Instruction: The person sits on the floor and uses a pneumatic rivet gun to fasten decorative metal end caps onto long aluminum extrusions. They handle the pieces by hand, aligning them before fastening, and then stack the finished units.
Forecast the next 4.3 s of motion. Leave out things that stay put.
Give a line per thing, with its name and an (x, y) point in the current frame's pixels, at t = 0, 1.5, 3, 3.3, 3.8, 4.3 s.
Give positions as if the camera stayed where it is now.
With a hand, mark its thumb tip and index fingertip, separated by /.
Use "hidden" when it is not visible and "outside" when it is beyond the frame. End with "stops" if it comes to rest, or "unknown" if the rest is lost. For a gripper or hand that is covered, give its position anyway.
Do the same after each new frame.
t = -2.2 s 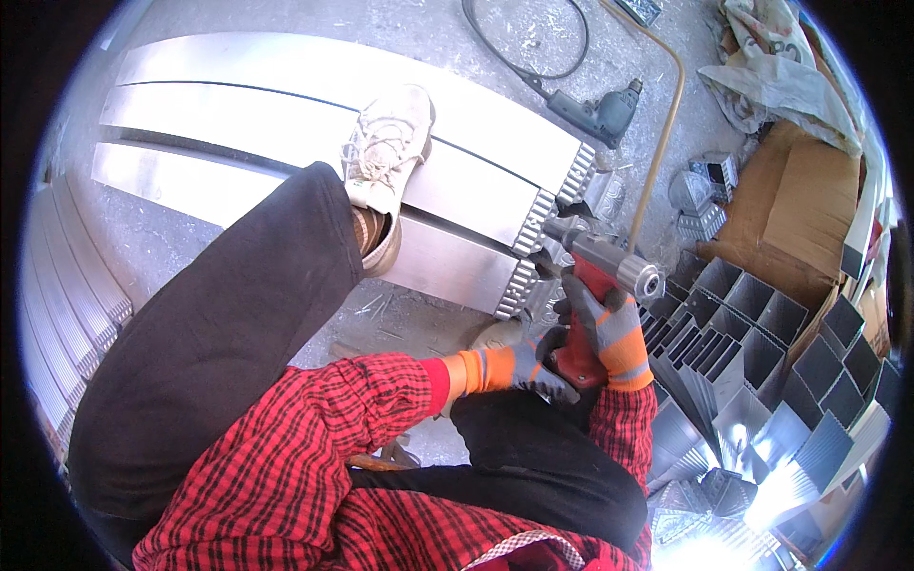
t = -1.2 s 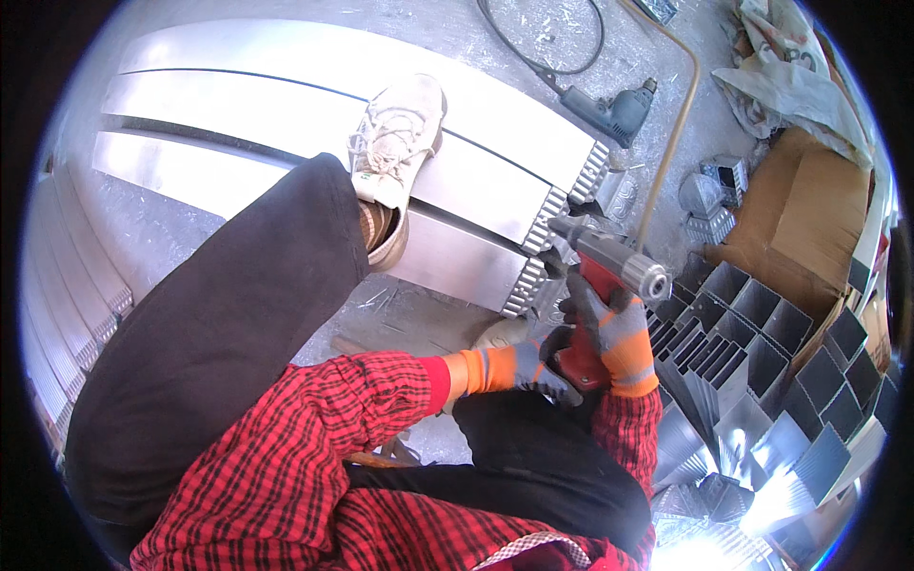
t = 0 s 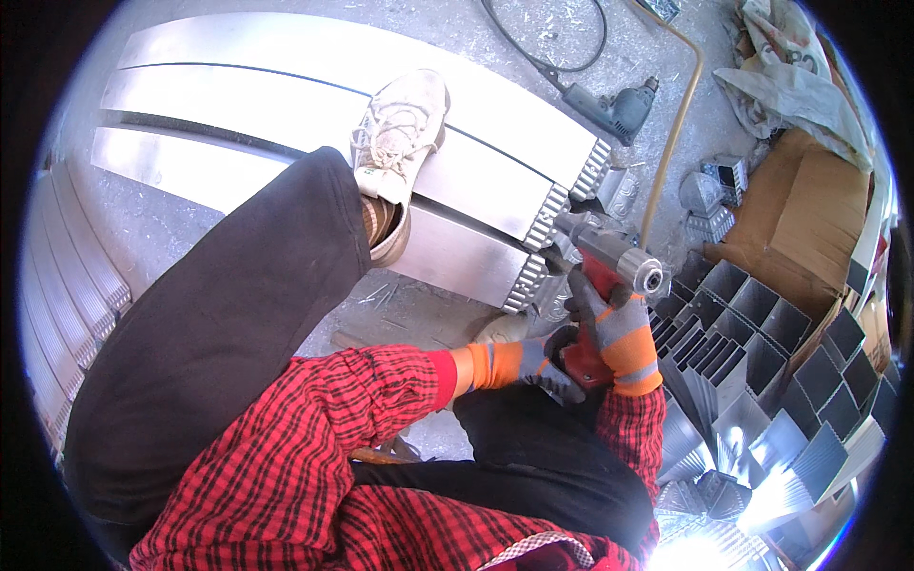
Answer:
red pneumatic rivet gun: (603, 280) (601, 353) (561, 341) (550, 334) (558, 334) (596, 327)
left hand: (573, 400)/(592, 344) (511, 248)/(520, 216) (509, 241)/(512, 191) (507, 238)/(509, 191) stops
right hand: (573, 283)/(584, 259) (575, 357)/(591, 335) (529, 349)/(545, 316) (528, 339)/(546, 303) (531, 345)/(549, 309) (570, 327)/(587, 299)

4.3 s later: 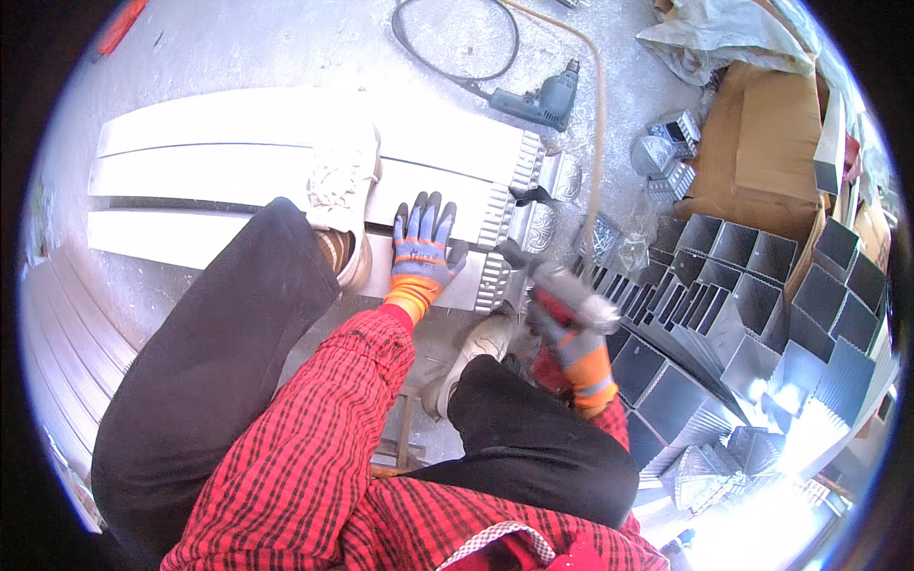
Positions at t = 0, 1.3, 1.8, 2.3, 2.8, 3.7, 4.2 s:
red pneumatic rivet gun: (563, 305) (637, 110) stops
aluminum post with decorative cap: (336, 114) (334, 116) (386, 68) (321, 183) hidden hidden (819, 444)
left hand: (462, 248)/(452, 203) (466, 248)/(455, 204) (349, 153)/(395, 143) (189, 290)/(271, 116) unknown
right hand: (535, 311)/(545, 281) (529, 200)/(553, 150) (643, 164)/(667, 92) unknown

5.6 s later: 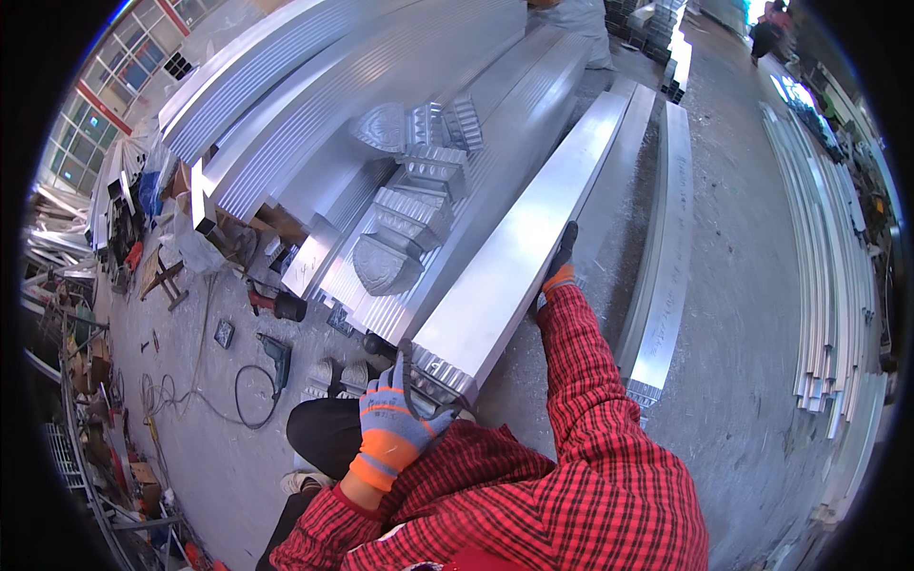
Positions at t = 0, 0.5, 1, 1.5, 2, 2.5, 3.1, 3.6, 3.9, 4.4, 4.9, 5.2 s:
aluminum post with decorative cap: (521, 250) (541, 240) (577, 181) (563, 172) (567, 168) (582, 170) (572, 165) stops
aluminum post with decorative cap: (305, 533) (305, 533) (305, 533) (305, 533) (305, 533) (305, 533) (305, 533) (305, 533) (305, 533) (309, 529) (316, 511) (295, 509)
left hand: (451, 414)/(398, 353) (457, 444)/(407, 371) (526, 347)/(488, 290) (528, 307)/(496, 265) (496, 349)/(471, 304) (455, 357)/(440, 330) (219, 393)/(205, 378) (257, 514)/(247, 511) (239, 441)/(235, 433) (207, 528)/(198, 532) outside outside/(268, 569)
right hand: (578, 227)/(537, 219) (529, 292)/(527, 283) (588, 207)/(574, 203) (538, 286)/(518, 281) (536, 258)/(514, 251) (554, 257)/(537, 252) (490, 370)/(487, 373) (362, 413)/(348, 409) (389, 345)/(376, 341) (257, 392)/(223, 396) (226, 506)/(190, 504) (276, 490)/(212, 471)

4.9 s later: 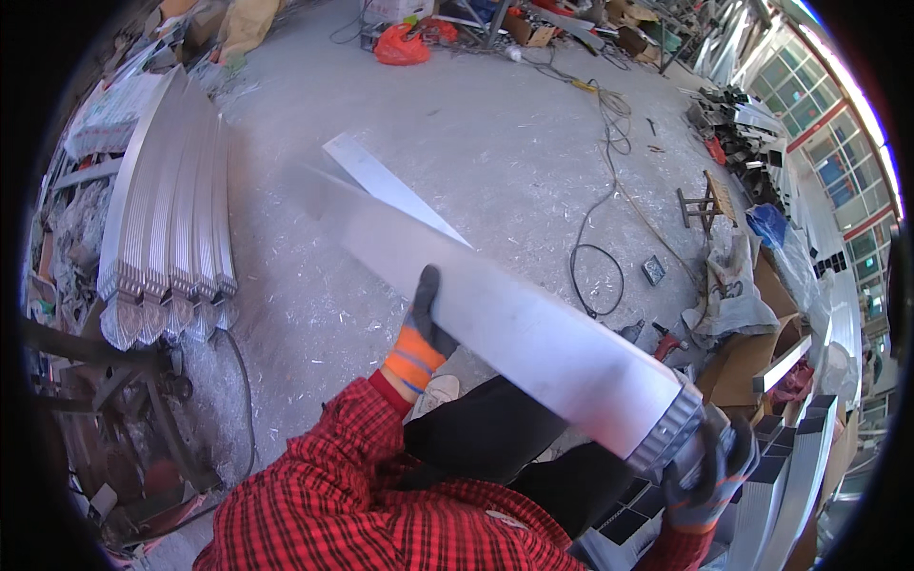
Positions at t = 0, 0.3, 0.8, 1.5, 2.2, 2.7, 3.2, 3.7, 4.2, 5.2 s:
aluminum post with decorative cap: (493, 314) (535, 346) (780, 510) outside outside outside outside outside outside outside
left hand: (425, 268)/(462, 265) (502, 323)/(534, 314) outside/(745, 537) outside outside outside outside outside outside/(531, 554) outside/(529, 564)
right hand: (684, 459)/(719, 423) (670, 560)/(718, 549) outside outside outside outside unknown

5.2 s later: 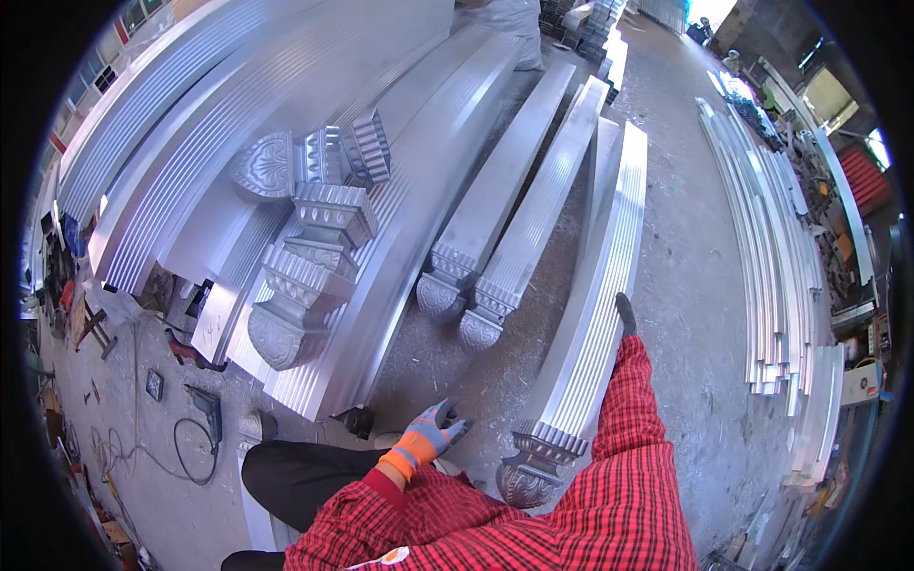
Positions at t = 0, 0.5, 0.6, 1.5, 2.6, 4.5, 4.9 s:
aluminum post with decorative cap: (257, 521) (257, 521) (257, 521) (257, 521) (257, 521) outside outside
aluminum post with decorative cap: (600, 307) (654, 371) (643, 383) (639, 366) (646, 302) stops
left hand: (467, 426)/(452, 403) (474, 443)/(462, 417) (455, 444)/(444, 423) (346, 461)/(339, 433) outside/(192, 565) outside outside
right hand: (619, 295)/(606, 290) (677, 337)/(663, 325) (666, 346)/(648, 338) (601, 397)/(636, 381) (512, 362)/(535, 332) (184, 437)/(171, 409) (203, 451)/(171, 430)

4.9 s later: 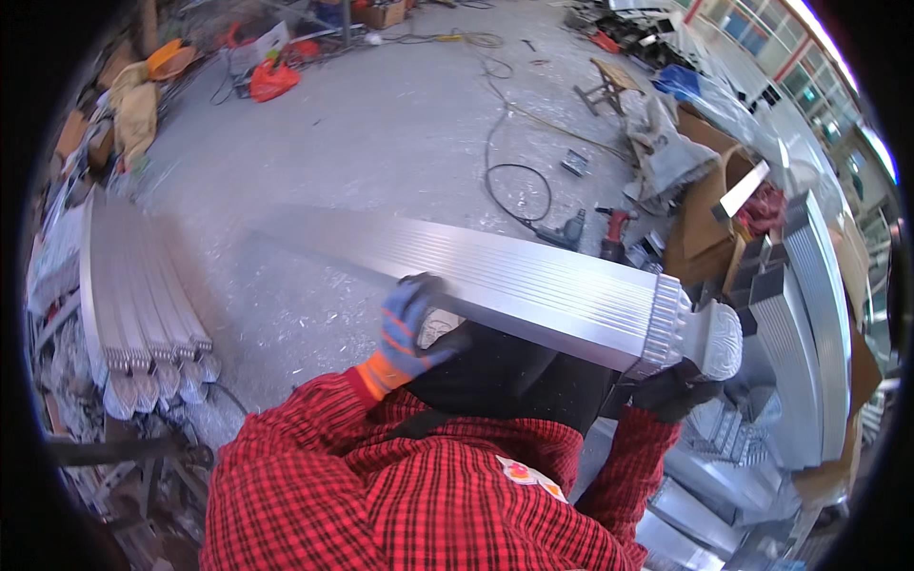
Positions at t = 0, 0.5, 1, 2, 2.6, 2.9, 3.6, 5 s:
aluminum post with decorative cap: (493, 283) (448, 332) (522, 338) (748, 471) outside outside outside outside
left hand: (457, 336)/(435, 285) (298, 300)/(356, 299) (331, 281)/(359, 280) (791, 405)/(786, 369) outside/(590, 548) (498, 563)/(549, 556) (498, 548)/(513, 525) (524, 523)/(524, 511)
right hand: (715, 393)/(714, 347) (714, 417)/(716, 369) (711, 427)/(723, 371) (619, 553)/(690, 552) outside outside outside (512, 526)/(500, 562)

